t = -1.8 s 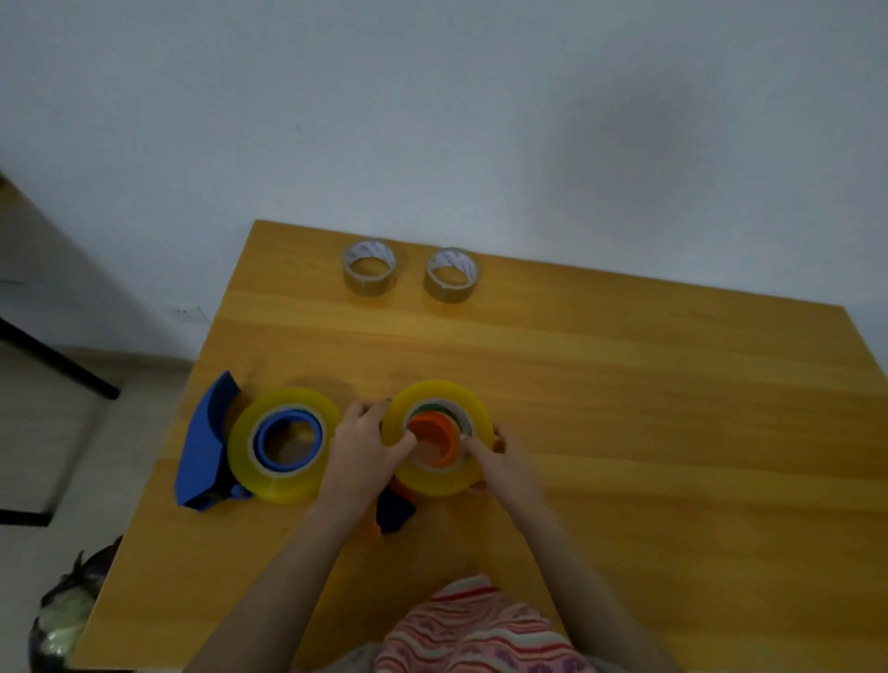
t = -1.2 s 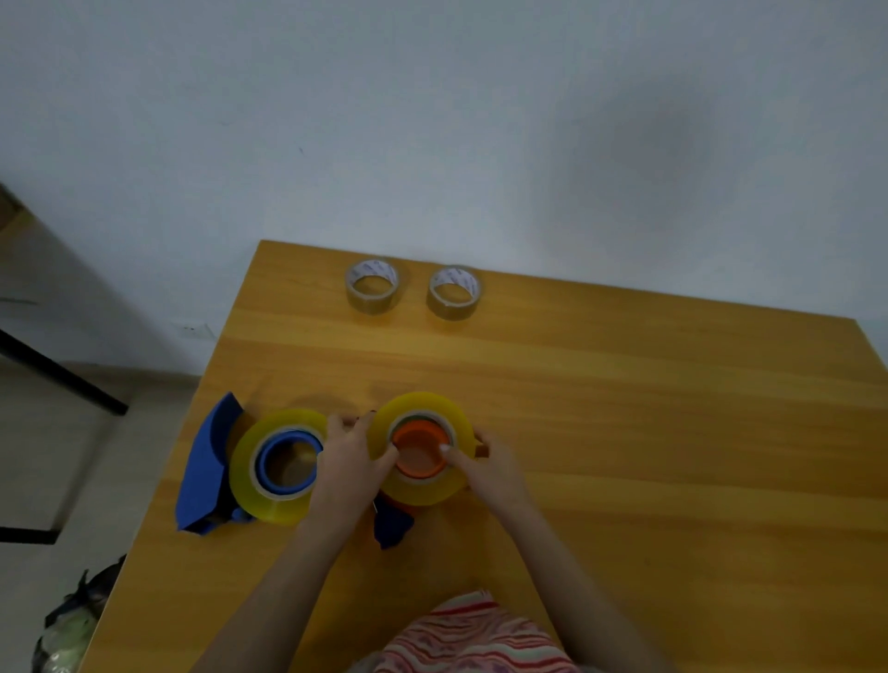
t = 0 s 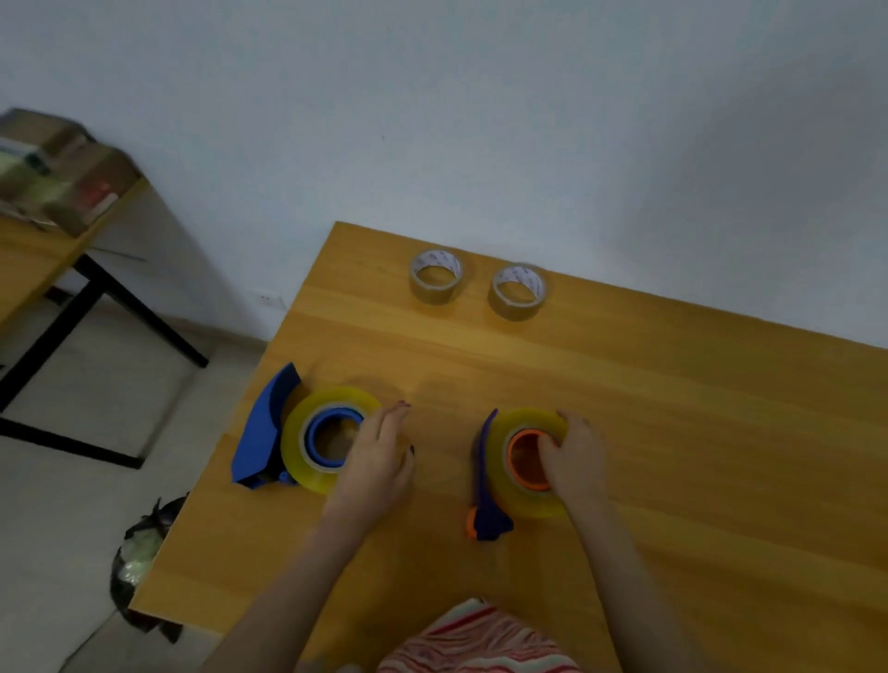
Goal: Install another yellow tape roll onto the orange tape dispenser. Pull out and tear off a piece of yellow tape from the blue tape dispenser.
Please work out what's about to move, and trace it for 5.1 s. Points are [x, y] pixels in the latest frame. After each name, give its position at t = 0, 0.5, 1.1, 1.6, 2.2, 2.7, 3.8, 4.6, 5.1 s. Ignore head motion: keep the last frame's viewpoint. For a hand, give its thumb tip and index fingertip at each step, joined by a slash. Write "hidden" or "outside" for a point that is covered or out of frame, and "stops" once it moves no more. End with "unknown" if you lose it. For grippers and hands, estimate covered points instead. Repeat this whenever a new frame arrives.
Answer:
orange and navy tape dispenser: [488, 486] [433, 482] stops
blue tape dispenser: [272, 433] [285, 421] [274, 426] [270, 455] [280, 506] [274, 503] [278, 484] [308, 485] [290, 483]
yellow tape roll: [334, 438] [338, 441] [331, 441] [325, 417] [318, 439] [317, 448] [334, 432] [354, 434] [349, 442]
left hand: [413, 442]/[410, 399] [315, 424]/[271, 395] [321, 428]/[276, 387] [304, 394]/[297, 409] [322, 410]/[326, 410] [319, 423]/[331, 416] [314, 408]/[347, 420] [313, 523]/[320, 426] [295, 515]/[289, 433]
right hand: [545, 428]/[560, 402] [372, 457]/[387, 424] [347, 430]/[392, 421] [313, 416]/[353, 375] [332, 391]/[339, 369] [335, 374]/[347, 399] [389, 376]/[389, 395] [401, 385]/[397, 399] [398, 413]/[382, 416]

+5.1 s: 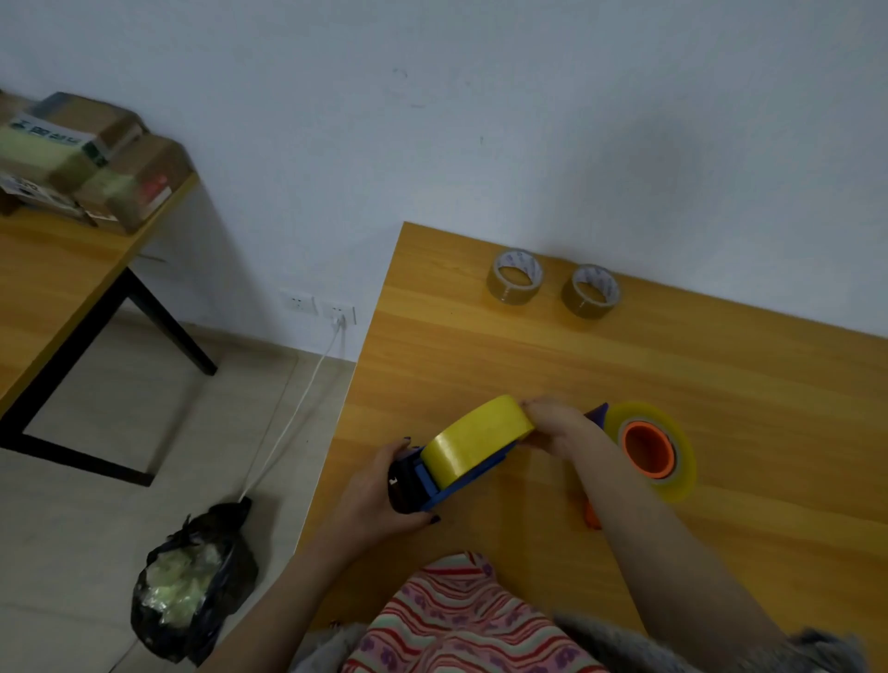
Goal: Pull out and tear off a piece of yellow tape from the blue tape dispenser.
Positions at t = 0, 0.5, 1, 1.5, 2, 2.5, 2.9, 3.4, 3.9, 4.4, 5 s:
blue tape dispenser: [433, 483] [430, 472] [428, 475] [486, 458] [496, 453] [482, 466] [452, 468] [444, 456] [450, 476] [452, 480] [488, 512]
yellow tape roll: [477, 440] [485, 436] [480, 437] [478, 432] [487, 427] [485, 429] [475, 425] [469, 413] [476, 430] [475, 426] [522, 454]
left hand: [439, 515]/[413, 434] [432, 504]/[397, 427] [432, 505]/[407, 439] [482, 461]/[466, 405] [492, 456]/[483, 408] [492, 457]/[482, 405] [474, 445]/[480, 407] [467, 419]/[456, 405] [481, 450]/[475, 412] [488, 448]/[469, 416] [531, 461]/[525, 435]
right hand: [508, 411]/[495, 414] [516, 427]/[509, 424] [525, 395]/[525, 417] [501, 382]/[508, 394] [531, 375]/[555, 372] [539, 380]/[551, 377] [537, 387]/[546, 385] [537, 368]/[545, 365] [543, 384]/[549, 384] [543, 366]/[541, 371] [512, 407]/[543, 400]

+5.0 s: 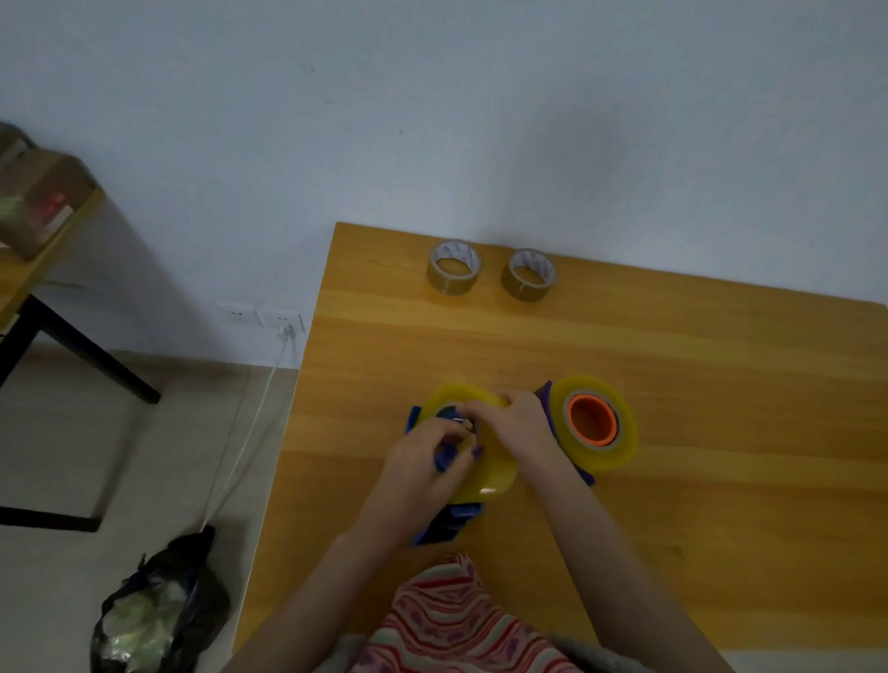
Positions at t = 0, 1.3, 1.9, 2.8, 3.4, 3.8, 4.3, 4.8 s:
blue tape dispenser: [441, 502] [412, 461] [398, 462] [403, 464] [451, 471] [489, 401] [497, 377] [501, 358]
yellow tape roll: [469, 441] [456, 408] [456, 418] [476, 414] [453, 396] [409, 317] [454, 346] [469, 343]
left hand: [475, 447]/[468, 423] [394, 370]/[405, 410] [398, 352]/[424, 394] [444, 382]/[458, 379] [410, 376]/[432, 380] [396, 328]/[369, 319] [481, 380]/[440, 340] [495, 385]/[454, 336]
right hand: [455, 396]/[488, 386] [474, 379]/[485, 364] [466, 386]/[468, 403] [480, 392]/[486, 372] [529, 391]/[509, 384] [510, 372]/[500, 369] [501, 350]/[485, 345] [501, 332]/[481, 329]

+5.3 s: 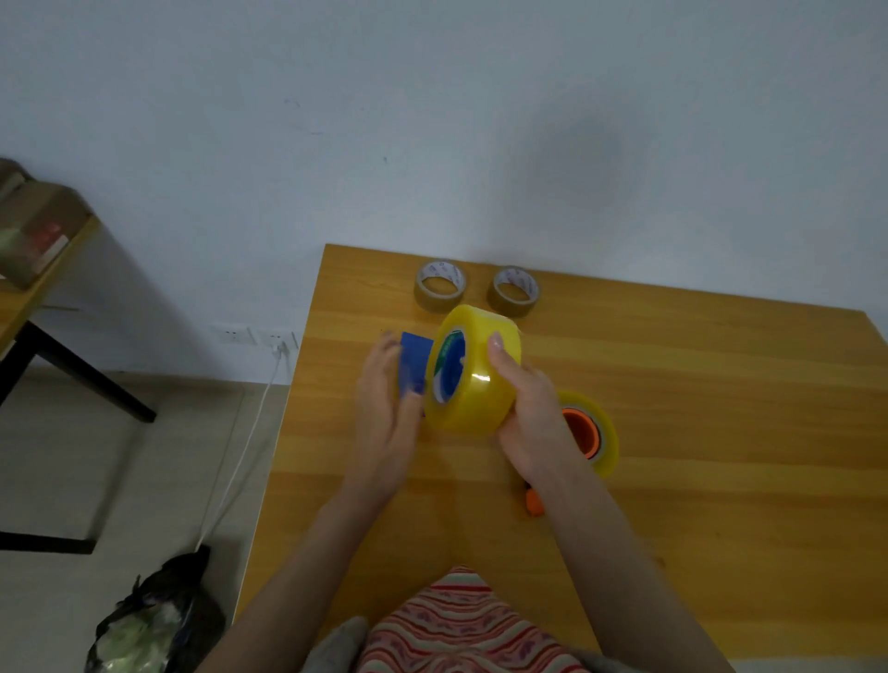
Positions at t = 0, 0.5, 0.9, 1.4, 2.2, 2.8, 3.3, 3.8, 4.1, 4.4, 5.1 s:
blue tape dispenser: [419, 366] [386, 369] [396, 408] [401, 420] [412, 464] [400, 494] [403, 495] [409, 492] [407, 483] [403, 470] [407, 472]
yellow tape roll: [472, 370] [461, 392] [447, 419] [429, 418] [438, 462] [398, 446] [388, 444] [390, 439] [389, 430] [386, 414] [379, 418]
left hand: [424, 377]/[404, 330] [401, 371]/[404, 366] [424, 396]/[411, 363] [397, 394]/[389, 355] [405, 446]/[396, 394] [389, 438]/[356, 430] [374, 439]/[354, 434] [379, 434]/[358, 439] [372, 428]/[359, 436] [372, 413]/[359, 418] [375, 420]/[363, 415]
right hand: [484, 337]/[462, 344] [516, 351]/[482, 346] [473, 370]/[439, 378] [456, 391]/[465, 375] [432, 405]/[437, 420] [393, 413]/[406, 426] [406, 437]/[427, 443] [427, 433]/[428, 448] [442, 440]/[446, 465] [485, 452]/[476, 456] [475, 476]/[479, 480]

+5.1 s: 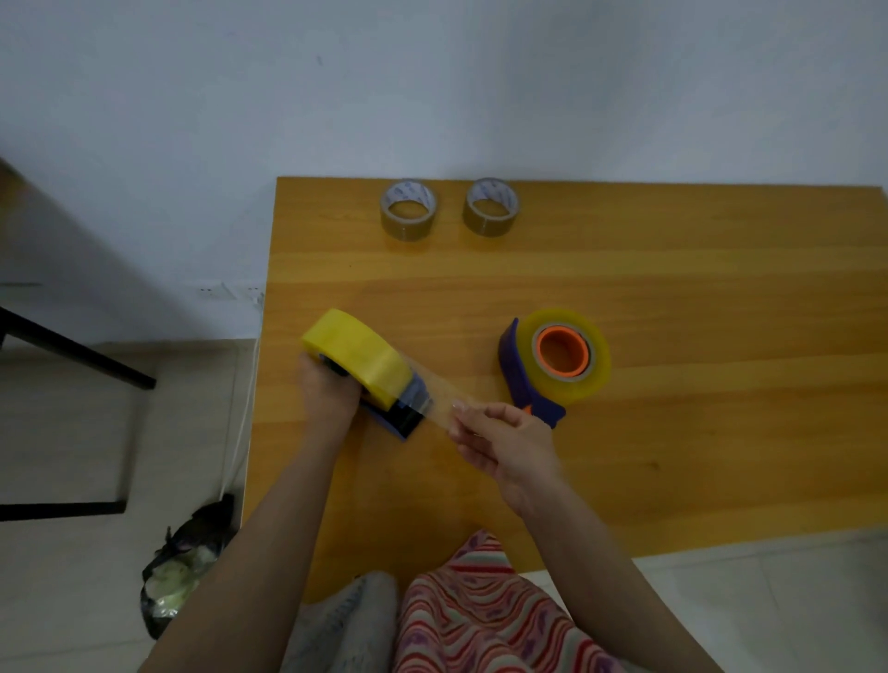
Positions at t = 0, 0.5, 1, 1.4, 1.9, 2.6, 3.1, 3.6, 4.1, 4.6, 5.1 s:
blue tape dispenser: [393, 408] [394, 405] [391, 397] [392, 391] [397, 388] [388, 382] [386, 371] [391, 368] [389, 364] [383, 372] [393, 364]
yellow tape roll: [357, 358] [361, 355] [359, 348] [362, 348] [362, 342] [351, 349] [335, 335] [338, 332] [333, 329] [328, 329] [330, 321]
piece of clear yellowish tape: hidden hidden hidden hidden hidden [500, 404] [485, 407] [479, 412] [466, 407] [438, 423] [427, 442]
left hand: [352, 360]/[340, 357] [366, 360]/[350, 358] [355, 358]/[351, 367] [350, 359]/[336, 359] [340, 345]/[337, 351] [330, 354]/[332, 350] [337, 344]/[341, 354] [350, 341]/[355, 352] [355, 344]/[349, 351] [358, 333]/[379, 342] [359, 325]/[374, 334]
right hand: [450, 404]/[458, 408] [438, 346]/[449, 356] [509, 354]/[512, 362] [518, 384]/[529, 392] [544, 345]/[556, 352] [564, 415]/[571, 424] [524, 415]/[529, 426] [511, 418]/[516, 430] [491, 414]/[493, 425] [453, 419]/[453, 425] [421, 443]/[427, 451]

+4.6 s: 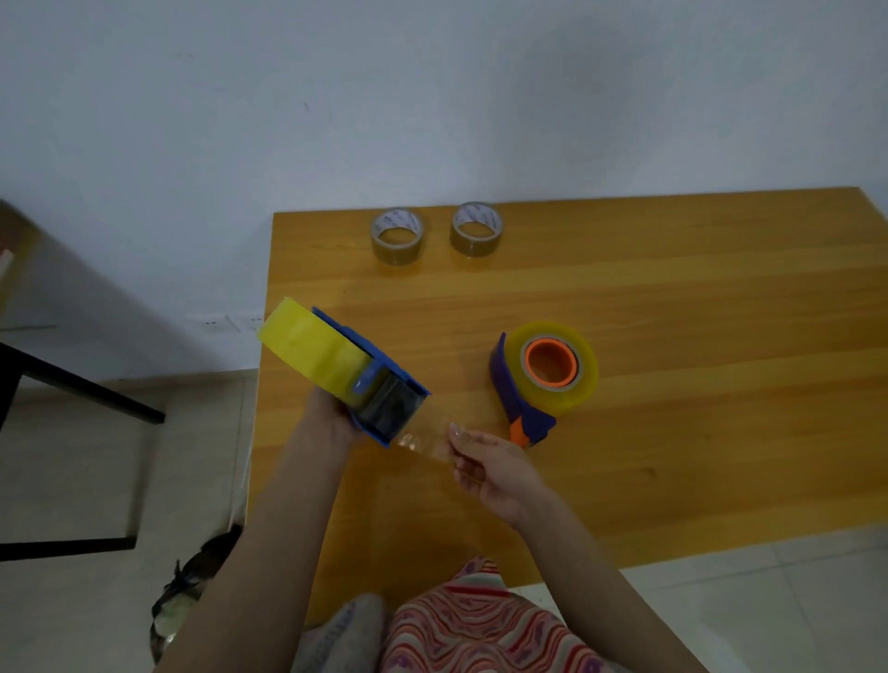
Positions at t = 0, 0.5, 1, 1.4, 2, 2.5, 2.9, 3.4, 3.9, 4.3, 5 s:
blue tape dispenser: [376, 391] [386, 383] [367, 360] [347, 401] [347, 407] [341, 401] [292, 395] stops
yellow tape roll: [315, 350] [320, 343] [308, 313] [312, 352] [349, 349] [326, 347] [305, 344] stops
piece of clear yellowish tape: [429, 437] [419, 456] [435, 397] [457, 363] [443, 381] [426, 397] [406, 363] [428, 357] [425, 366] [420, 363] [423, 343]
left hand: [351, 355]/[370, 362] [351, 346]/[364, 354] [330, 320]/[347, 322] [316, 357]/[331, 360] [339, 346]/[328, 354] [309, 360]/[307, 355] [337, 317]/[347, 306] [400, 345]/[412, 332] [402, 335]/[432, 336] [409, 339]/[410, 314] [416, 340]/[424, 344]
right hand: [443, 432]/[444, 438] [413, 457]/[419, 464] [464, 391]/[465, 399] [499, 363]/[503, 372] [482, 382]/[486, 392] [466, 397]/[467, 406] [449, 358]/[453, 368] [444, 345]/[443, 348] [438, 339]/[436, 349] [436, 334]/[433, 341] [429, 331]/[432, 346]

